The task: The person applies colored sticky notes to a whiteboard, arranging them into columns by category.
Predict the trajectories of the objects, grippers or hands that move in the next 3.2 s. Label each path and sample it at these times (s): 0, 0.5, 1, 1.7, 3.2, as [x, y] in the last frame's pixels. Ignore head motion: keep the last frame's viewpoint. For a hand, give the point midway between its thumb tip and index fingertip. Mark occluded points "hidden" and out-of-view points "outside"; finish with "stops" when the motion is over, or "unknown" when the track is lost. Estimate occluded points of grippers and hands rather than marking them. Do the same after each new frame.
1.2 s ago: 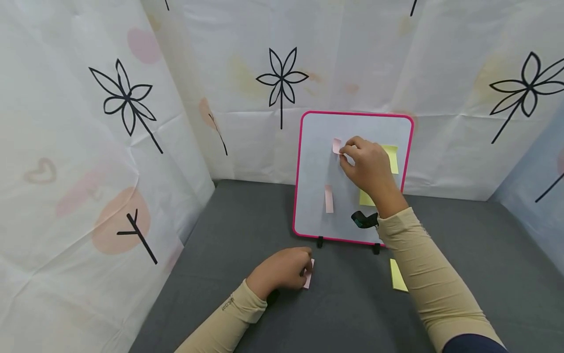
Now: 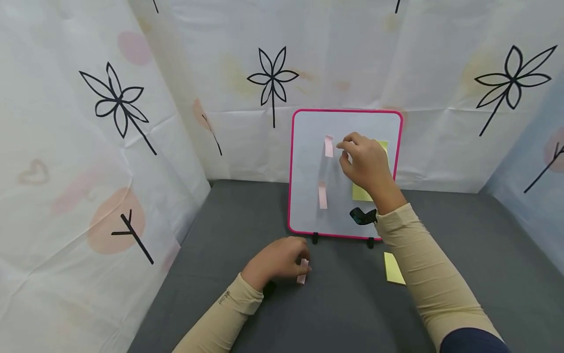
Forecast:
left hand: [307, 267] [315, 208] [318, 161] [324, 142] unknown

